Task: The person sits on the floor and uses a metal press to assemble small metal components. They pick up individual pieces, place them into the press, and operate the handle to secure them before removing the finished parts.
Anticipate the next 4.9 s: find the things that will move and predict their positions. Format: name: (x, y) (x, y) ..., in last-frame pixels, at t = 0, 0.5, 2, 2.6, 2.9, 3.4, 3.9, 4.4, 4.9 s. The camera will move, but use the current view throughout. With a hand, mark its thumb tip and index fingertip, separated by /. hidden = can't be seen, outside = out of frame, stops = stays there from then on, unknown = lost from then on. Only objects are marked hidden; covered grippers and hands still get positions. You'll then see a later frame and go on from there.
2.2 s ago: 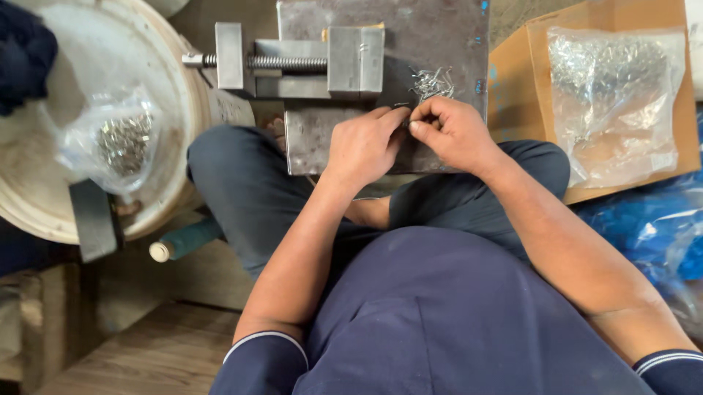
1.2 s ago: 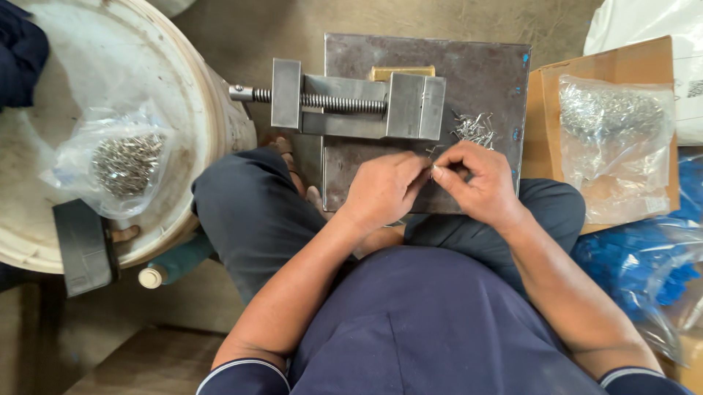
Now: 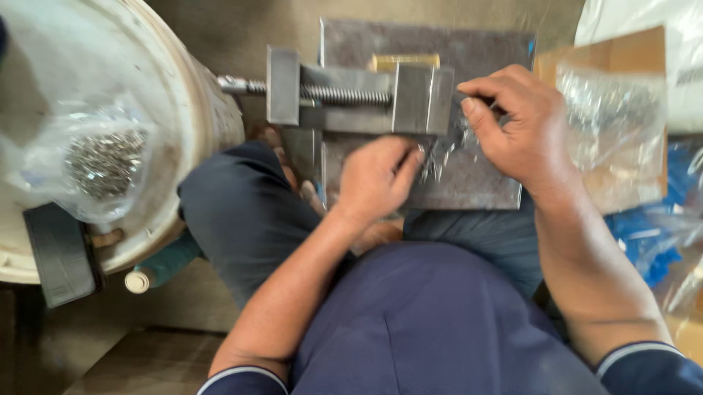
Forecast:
small metal pin: hidden (442, 158) (446, 85) (441, 87) hidden hidden hidden hidden hidden
small metal pin: hidden hidden hidden hidden hidden hidden (420, 166) (452, 107) (444, 78)
left hand: (420, 153)/(415, 147) (407, 150)/(402, 143) (405, 146)/(398, 144) (402, 142)/(395, 141) (374, 126)/(379, 129) (380, 129)/(379, 132) (416, 160)/(402, 173) (404, 145)/(405, 163) (410, 145)/(404, 153)
right hand: (464, 103)/(464, 95) (450, 168)/(451, 160) (459, 86)/(463, 81) (456, 90)/(454, 84) (430, 164)/(430, 153) (406, 164)/(415, 164) (421, 174)/(426, 166) (456, 113)/(464, 106) (451, 76)/(456, 68)

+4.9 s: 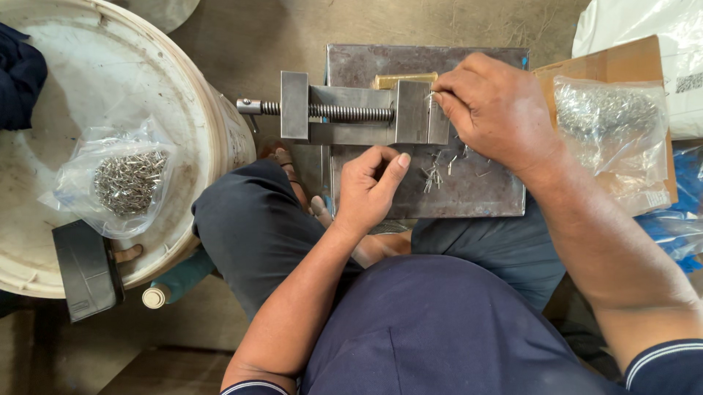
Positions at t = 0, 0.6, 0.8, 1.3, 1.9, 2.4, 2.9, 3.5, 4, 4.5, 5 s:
small metal pin: hidden hidden hidden hidden (449, 181) (443, 173) (443, 150) (427, 104) (428, 101) stops
left hand: (405, 157)/(400, 165) (410, 166)/(404, 161) (414, 185)/(421, 169) (443, 179)/(449, 162) (419, 169)/(416, 158) (437, 182)/(435, 169) (434, 176)/(429, 167) (433, 180)/(428, 164) (259, 123)/(241, 115) (245, 98)/(255, 90) (245, 92)/(256, 92)
right hand: (437, 93)/(440, 86) (462, 177)/(462, 167) (459, 179)/(460, 171) (463, 175)/(463, 169) (452, 185)/(454, 182) (454, 174)/(451, 174) (455, 150)/(458, 148) (434, 103)/(439, 98) (435, 99)/(442, 96) stops

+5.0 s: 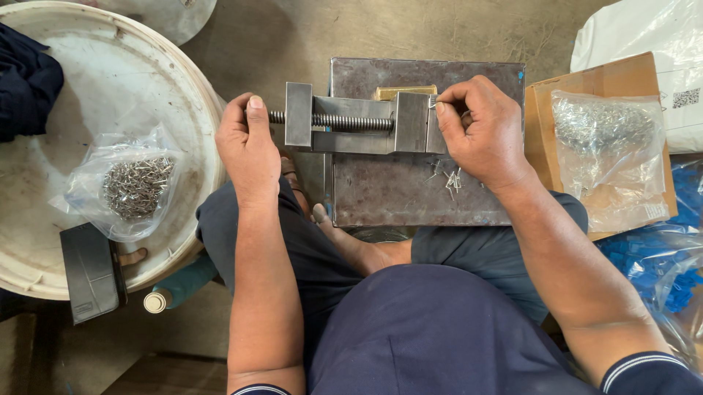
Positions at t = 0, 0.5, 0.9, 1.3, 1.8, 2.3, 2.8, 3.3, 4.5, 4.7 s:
small metal pin: hidden hidden hidden hidden (459, 175) (433, 173) (433, 194) (450, 155) hidden hidden
left hand: (254, 98)/(264, 98) (251, 95)/(241, 91) (227, 136)/(185, 130) (418, 193)/(426, 171) (420, 202)/(436, 178) (425, 200)/(434, 174) (430, 201)/(428, 192) (427, 192)/(425, 181) (421, 187)/(420, 174) (420, 186)/(419, 172)
right hand: (439, 105)/(445, 103) (449, 118)/(445, 111) (457, 184)/(458, 177) (462, 184)/(461, 177) (463, 180)/(466, 173) (441, 173)/(444, 169) (441, 194)/(439, 192) (452, 154)/(456, 152) (464, 148)/(465, 143) (450, 168)/(452, 162)

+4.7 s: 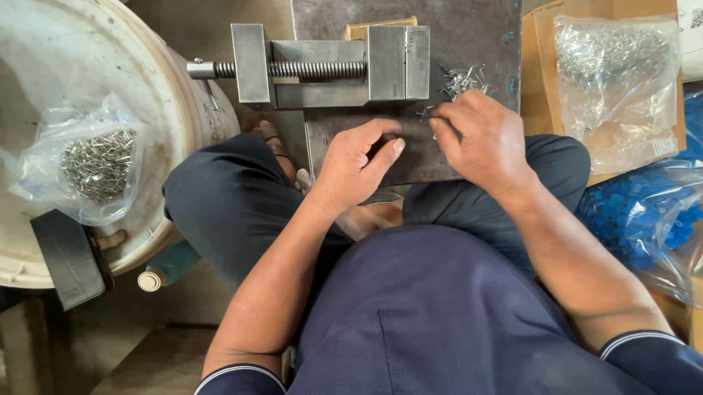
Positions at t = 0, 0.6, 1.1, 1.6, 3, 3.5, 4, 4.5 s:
small metal pin: hidden (430, 125) (411, 129) (433, 80) hidden hidden hidden hidden
left hand: (400, 145)/(398, 128) (409, 147)/(403, 120) (413, 146)/(403, 141) (415, 150)/(405, 120) (400, 138)/(398, 120) (404, 143)/(405, 123) (403, 152)/(407, 128) (414, 159)/(409, 147)
right hand: (434, 122)/(437, 115) (435, 123)/(434, 121) (421, 128)/(421, 124) (440, 85)/(444, 79) (420, 154)/(426, 151) (432, 147)/(434, 139) (423, 152)/(426, 149) (429, 146)/(432, 142)

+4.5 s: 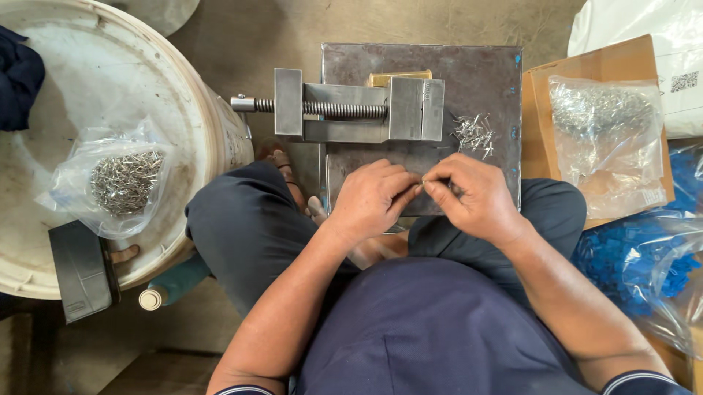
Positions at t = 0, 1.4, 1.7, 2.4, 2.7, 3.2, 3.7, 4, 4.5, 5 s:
small metal pin: hidden hidden (432, 163) (419, 177) (433, 110) (422, 106) hidden hidden hidden hidden
left hand: (420, 192)/(414, 181) (411, 186)/(408, 168) (415, 185)/(409, 160) (413, 183)/(406, 180) (413, 180)/(409, 168) (415, 183)/(408, 169) (409, 181)/(405, 165) (415, 181)/(412, 164) (424, 180)/(430, 162) (432, 182)/(433, 161)
right hand: (432, 181)/(435, 177) (437, 155)/(442, 150) (436, 162)/(437, 162) (432, 173)/(436, 169) (446, 111)/(452, 108) (431, 105)/(434, 99) (462, 158)/(465, 152) (444, 186)/(455, 170) (442, 176)/(444, 170) (451, 175)/(455, 162)

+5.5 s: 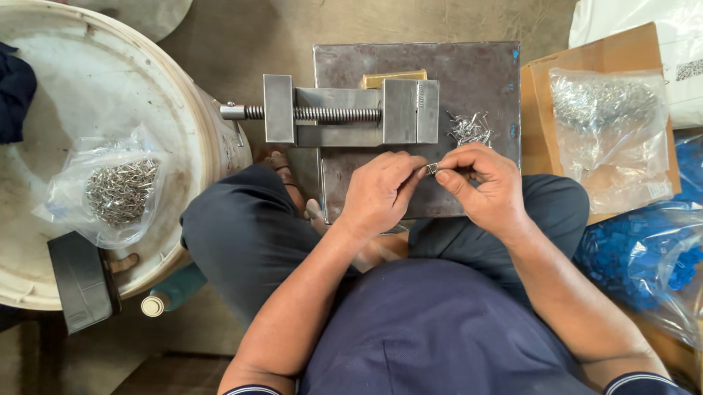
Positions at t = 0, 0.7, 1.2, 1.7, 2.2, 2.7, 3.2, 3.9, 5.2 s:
small metal pin: (432, 168) (429, 113) (426, 110) (427, 108) (421, 154) (436, 122) (427, 109) (423, 110) hidden
right hand: (441, 173)/(446, 164) (441, 115)/(444, 111) (436, 108)/(439, 104) (435, 109)/(439, 105) (427, 151)/(435, 148) (444, 122)/(451, 121) (435, 108)/(442, 105) (433, 108)/(436, 104) (426, 134)/(428, 114)

